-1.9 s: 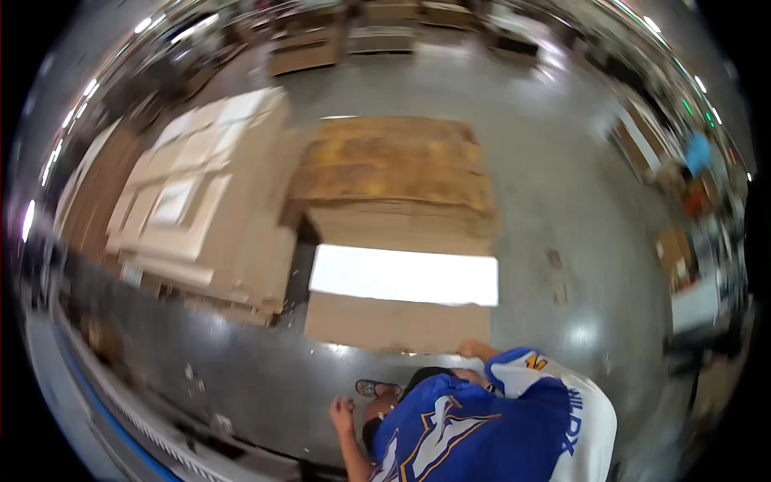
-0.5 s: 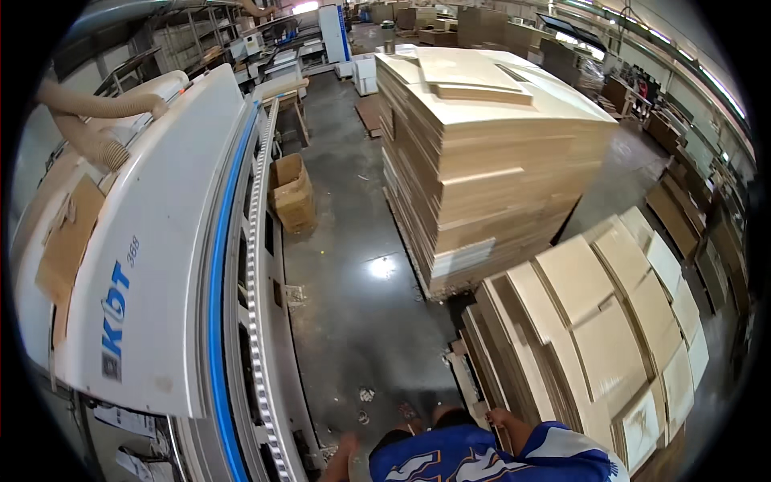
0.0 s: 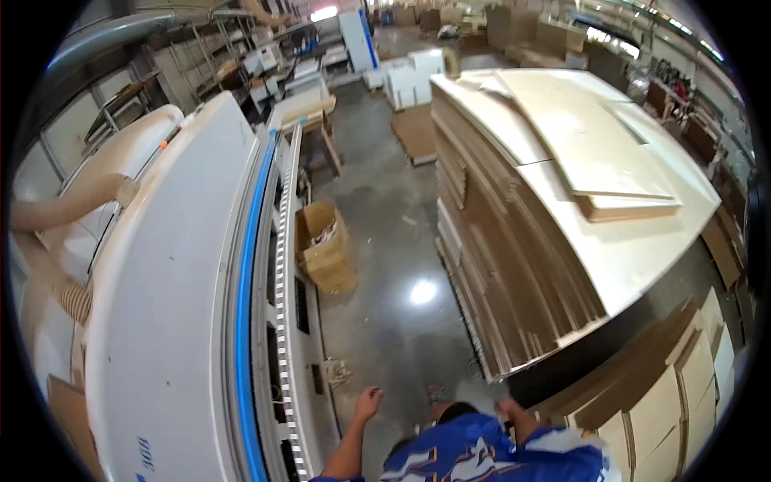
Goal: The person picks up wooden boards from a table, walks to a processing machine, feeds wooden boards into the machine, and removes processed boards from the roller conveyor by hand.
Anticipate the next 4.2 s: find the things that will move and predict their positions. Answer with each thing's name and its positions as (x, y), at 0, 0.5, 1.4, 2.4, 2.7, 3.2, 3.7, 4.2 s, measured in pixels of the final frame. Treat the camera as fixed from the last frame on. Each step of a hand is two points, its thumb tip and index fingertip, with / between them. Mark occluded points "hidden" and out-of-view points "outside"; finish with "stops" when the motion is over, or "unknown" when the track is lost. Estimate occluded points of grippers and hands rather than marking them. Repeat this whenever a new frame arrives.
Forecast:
stack of light oak boards: (308, 110) (308, 110) (308, 110) (314, 104) (320, 106) (322, 90) (317, 109) (319, 144)
left hand: (377, 388)/(374, 384) (342, 316)/(342, 318) (337, 153)/(335, 156) (328, 114)/(330, 120) (328, 116)/(337, 123) (335, 108)/(339, 114) (329, 108)/(326, 117) (340, 131)/(331, 146)
right hand: (488, 403)/(489, 407) (416, 255)/(417, 260) (406, 169)/(406, 173) (337, 110)/(341, 116) (350, 103)/(353, 111) (351, 92)/(354, 96) (323, 101)/(320, 108) (299, 124)/(295, 135)

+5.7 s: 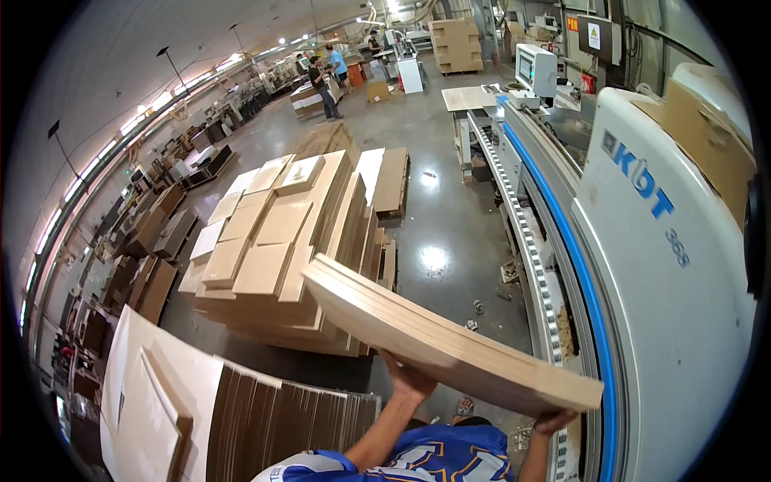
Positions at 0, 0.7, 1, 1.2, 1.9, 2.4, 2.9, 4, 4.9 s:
stack of light oak boards: (443, 343) (394, 176) (397, 142) (395, 126) (390, 97) (393, 85) (388, 81) (371, 70) (346, 72)
left hand: (380, 350)/(421, 334) (378, 175)/(381, 167) (384, 145)/(387, 137) (376, 136)/(381, 129) (376, 110)/(381, 106) (381, 93)/(384, 90) (372, 89)/(374, 85) (357, 75)/(358, 74) (333, 77)/(335, 76)
right hand: (572, 405)/(573, 389) (485, 165)/(485, 165) (470, 134)/(472, 134) (455, 119)/(456, 120) (424, 84)/(427, 86) (424, 78)/(427, 81) (408, 76)/(410, 74) (379, 66)/(379, 65) (348, 66)/(348, 67)

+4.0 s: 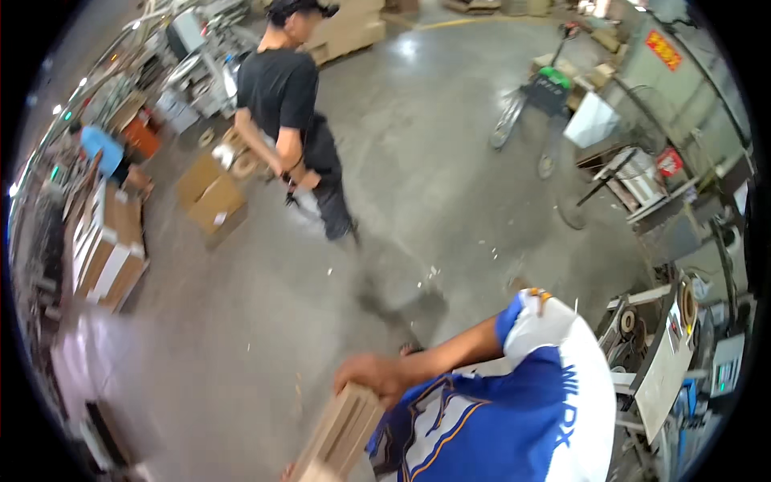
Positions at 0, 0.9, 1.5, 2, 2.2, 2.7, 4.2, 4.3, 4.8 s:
stack of light oak boards: (335, 443) (137, 331) (101, 347) (81, 379) (78, 376) (71, 370) (70, 275) (71, 271) (83, 253)
left hand: (287, 476)/(280, 466) (128, 368)/(126, 360) (94, 366)/(93, 360) (86, 398)/(83, 394) (84, 396)/(81, 392) (78, 393)/(78, 389) (68, 282)/(72, 279) (69, 278)/(73, 274) (79, 257)/(83, 255)
right hand: (374, 420)/(345, 389) (128, 327)/(125, 308) (94, 342)/(93, 336) (80, 345)/(80, 339) (77, 345)/(76, 339) (64, 346)/(65, 341) (71, 283)/(76, 284) (74, 281)/(79, 282) (83, 265)/(89, 271)

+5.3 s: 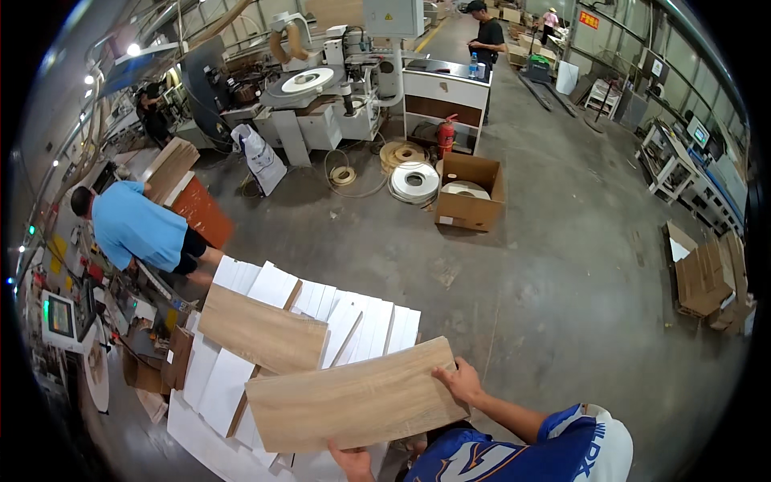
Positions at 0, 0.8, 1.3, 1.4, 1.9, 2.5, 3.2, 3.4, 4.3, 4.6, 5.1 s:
stack of light oak boards: (355, 400) (270, 473) (301, 468) (303, 461) (305, 445) (299, 439) (310, 433) (311, 428) (300, 372) (296, 364) (282, 356)
left hand: (328, 436)/(337, 425) outside (258, 460)/(256, 460) (264, 448)/(261, 450) (275, 431)/(261, 435) (271, 426)/(263, 425) (312, 443)/(325, 426) (308, 442)/(322, 426) (287, 390)/(288, 392) (281, 382)/(281, 382) (289, 390)/(278, 398)
right hand: (436, 367)/(451, 363) (365, 442)/(372, 449) (376, 463)/(376, 475) (380, 457)/(381, 470) (378, 450)/(381, 466) (329, 469)/(313, 441) (330, 458)/(329, 437) (333, 446)/(331, 421) (323, 359)/(320, 350) (308, 347)/(315, 344) (299, 340)/(301, 322)

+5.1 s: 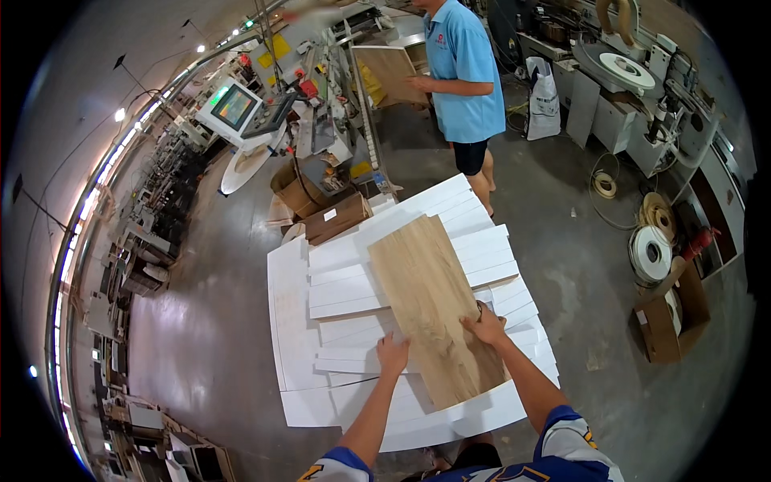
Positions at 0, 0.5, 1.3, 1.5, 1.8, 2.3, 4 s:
left hand: (407, 337)/(392, 331) (327, 450)/(320, 448) (239, 459)/(244, 456) (242, 460)/(247, 460) outside (240, 443)/(243, 445) (189, 238)/(191, 240)
right hand: (463, 316)/(480, 299) (468, 319)/(495, 300) (298, 445)/(295, 433) (284, 425)/(287, 418) (222, 391)/(227, 387) (267, 373)/(268, 375) (236, 250)/(235, 255)

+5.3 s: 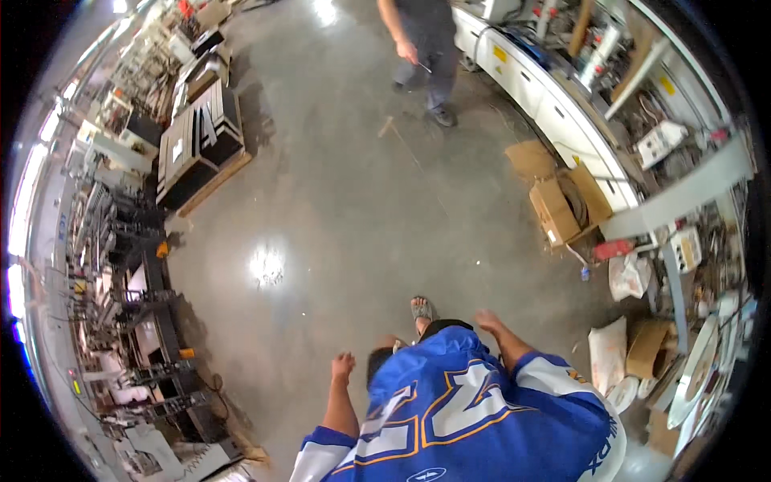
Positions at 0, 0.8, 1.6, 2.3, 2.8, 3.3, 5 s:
left hand: (348, 349)/(350, 350) (281, 135)/(283, 139) (275, 123)/(273, 129) (302, 14)/(303, 16) (324, 15)/(322, 18) outside outside
right hand: (472, 316)/(475, 315) (431, 202)/(432, 201) (349, 32)/(354, 36) (345, 55)/(348, 60) outside (354, 17)/(355, 18) outside

